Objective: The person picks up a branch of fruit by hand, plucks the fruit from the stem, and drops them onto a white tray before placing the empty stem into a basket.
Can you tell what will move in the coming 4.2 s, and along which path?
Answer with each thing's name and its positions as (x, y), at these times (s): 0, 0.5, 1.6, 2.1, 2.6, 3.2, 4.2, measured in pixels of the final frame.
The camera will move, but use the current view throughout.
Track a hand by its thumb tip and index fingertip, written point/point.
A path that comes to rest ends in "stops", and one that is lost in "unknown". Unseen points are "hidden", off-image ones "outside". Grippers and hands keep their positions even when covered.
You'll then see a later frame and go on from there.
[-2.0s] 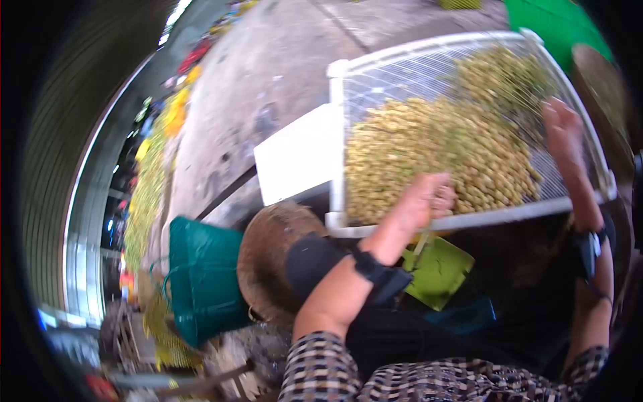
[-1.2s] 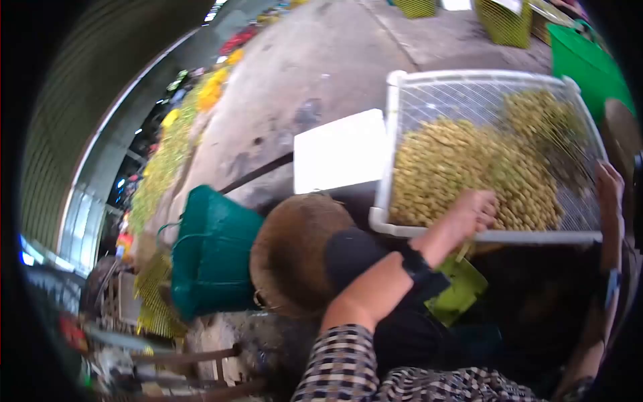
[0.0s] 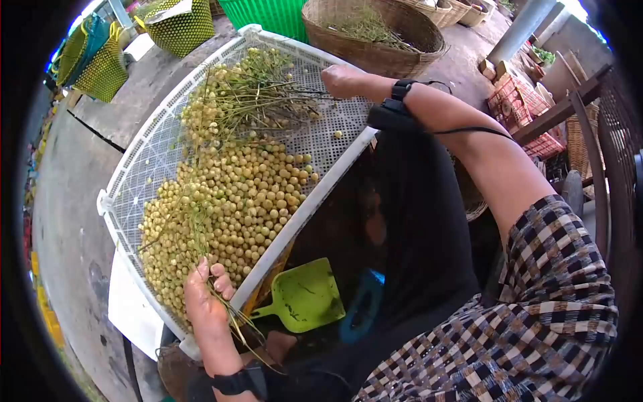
bunch of green fruit stems: (209, 276) (214, 279) (219, 279) (207, 270) (215, 262) (199, 262) (203, 253)
fruit branch with green stem: (269, 94) (262, 104) (208, 246) hidden hidden hidden hidden
left hand: (199, 259)/(205, 262) (206, 261)/(208, 265) (194, 254)/(207, 244) (208, 252)/(212, 253) (221, 255)/(226, 254) (197, 250)/(209, 249) (205, 240)/(213, 241)
right hand: (331, 87)/(333, 89) (335, 103)/(338, 103) (232, 294)/(244, 284) (224, 235)/(228, 238) (214, 222)/(224, 227) (214, 212)/(224, 224) (224, 178)/(233, 187)

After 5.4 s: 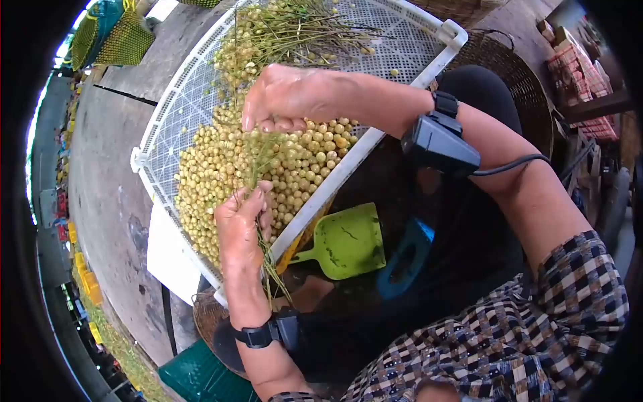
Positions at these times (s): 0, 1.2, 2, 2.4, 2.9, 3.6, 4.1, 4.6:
bunch of green fruit stems: (254, 201) (235, 196) (259, 187) (234, 205) (239, 190) (233, 196) stops
left hand: (262, 189)/(266, 184) (226, 177)/(244, 182) (262, 168)/(270, 176) (226, 187)/(239, 192) (229, 177)/(246, 192) (219, 179)/(236, 191) unknown
right hand: (258, 120)/(262, 130) (273, 155)/(228, 128) (279, 121)/(280, 116) (295, 92)/(284, 94) (247, 133)/(244, 127) (266, 126)/(258, 125) (258, 113)/(258, 117) (264, 99)/(270, 107)

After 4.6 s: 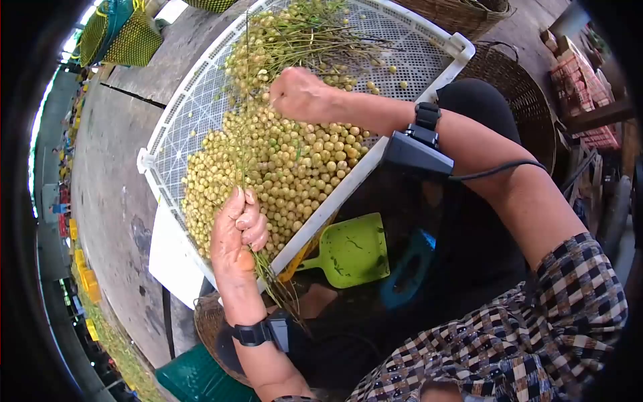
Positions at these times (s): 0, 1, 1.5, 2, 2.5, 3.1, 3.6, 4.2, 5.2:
bunch of green fruit stems: (245, 201) (247, 200) (245, 200) (243, 199) (246, 200) (214, 218) (219, 231) (232, 222) (237, 221)
left hand: (233, 186)/(249, 198) (235, 182)/(251, 194) (232, 181)/(247, 195) (231, 182)/(246, 196) (233, 181)/(249, 197) (200, 194)/(214, 203) (200, 194)/(211, 204) (224, 191)/(235, 197) (229, 189)/(241, 196)
right hand: (278, 107)/(283, 116) (262, 134)/(269, 141) (264, 153)/(267, 150) (273, 141)/(264, 141) (258, 158)/(255, 152) (283, 130)/(277, 139) (396, 42)/(400, 40) (301, 113)/(303, 116) (378, 56)/(392, 54)

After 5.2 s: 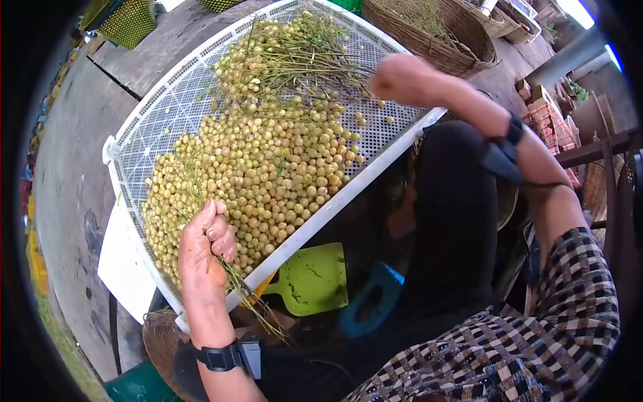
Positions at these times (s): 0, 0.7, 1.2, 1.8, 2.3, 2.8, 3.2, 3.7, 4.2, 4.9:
fruit branch with dark stem: hidden hidden hidden (284, 120) (284, 123) (198, 190) (192, 197) (194, 191) (199, 191) (178, 193)
left hand: (208, 199)/(220, 209) (208, 200)/(219, 210) (220, 199)/(229, 210) (222, 199)/(233, 210) (208, 197)/(218, 204) (230, 194)/(232, 199) (209, 198)/(219, 209) (225, 203)/(230, 207) (215, 199)/(223, 207) (199, 199)/(209, 205)
right hand: (381, 89)/(394, 89) (282, 114)/(285, 114) (277, 121)/(281, 124) (285, 117)/(294, 118) (271, 120)/(277, 122) (217, 194)/(223, 197) (404, 70)/(406, 72) (260, 172)/(265, 167) (244, 140)/(237, 138) (257, 140)/(245, 139)

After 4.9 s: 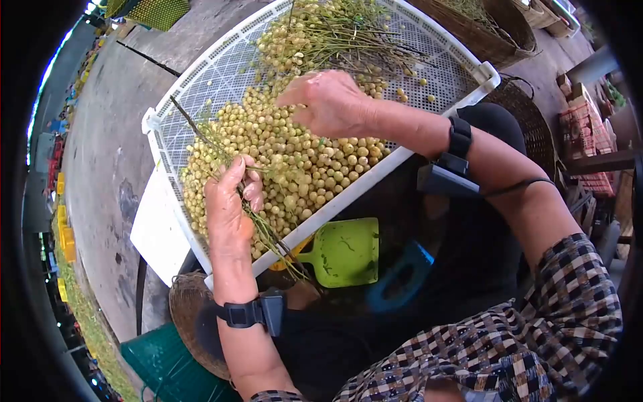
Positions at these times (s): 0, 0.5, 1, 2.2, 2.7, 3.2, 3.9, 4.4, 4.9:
bunch of green fruit stems: (243, 199) (252, 192) (226, 201) (224, 203) (219, 202) (230, 202) (270, 203) (250, 202) (248, 206)
fruit branch with dark stem: (221, 153) (223, 155) (191, 181) (196, 175) (190, 181) (206, 171) (232, 157) (213, 150) (224, 152)
left hand: (241, 158)/(250, 165) (245, 152)/(251, 155) (212, 163)/(220, 164) (212, 164)/(221, 165) (202, 168)/(212, 172) (223, 164)/(237, 165) (264, 166)/(270, 165) (244, 160)/(258, 164) (251, 166)/(256, 172)
right hand: (301, 107)/(289, 105) (279, 160)/(281, 161) (308, 129)/(314, 119) (281, 143)/(277, 126) (312, 116)/(301, 121) (337, 82)/(337, 85) (295, 227)/(309, 219) (279, 132)/(280, 131) (271, 126)/(273, 131)

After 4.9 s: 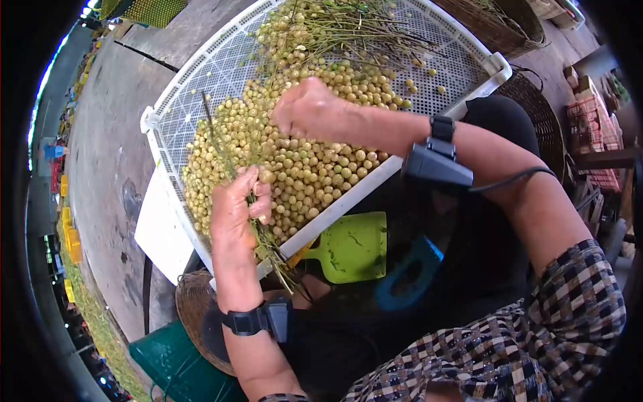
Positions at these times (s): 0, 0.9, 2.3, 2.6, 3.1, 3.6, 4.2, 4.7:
bunch of green fruit stems: (251, 209) (253, 210) (238, 201) (243, 201) (251, 210) (257, 209) (260, 207) (266, 207)
fruit branch with dark stem: (223, 153) (224, 151) (202, 154) (209, 145) (211, 160) (217, 156) (224, 154) (231, 153)
left hand: (253, 167)/(259, 173) (257, 168)/(263, 178) (223, 159)/(242, 164) (227, 152)/(253, 157) (247, 167)/(262, 178) (257, 167)/(269, 176) (264, 167)/(275, 177) (270, 166)/(281, 176)
right hand: (273, 123)/(275, 128) (273, 150)/(278, 154) (306, 141)/(315, 147) (369, 59)/(364, 61) (375, 50)/(372, 49) (340, 58)/(340, 60) (341, 66)/(344, 66) (373, 58)/(370, 60)

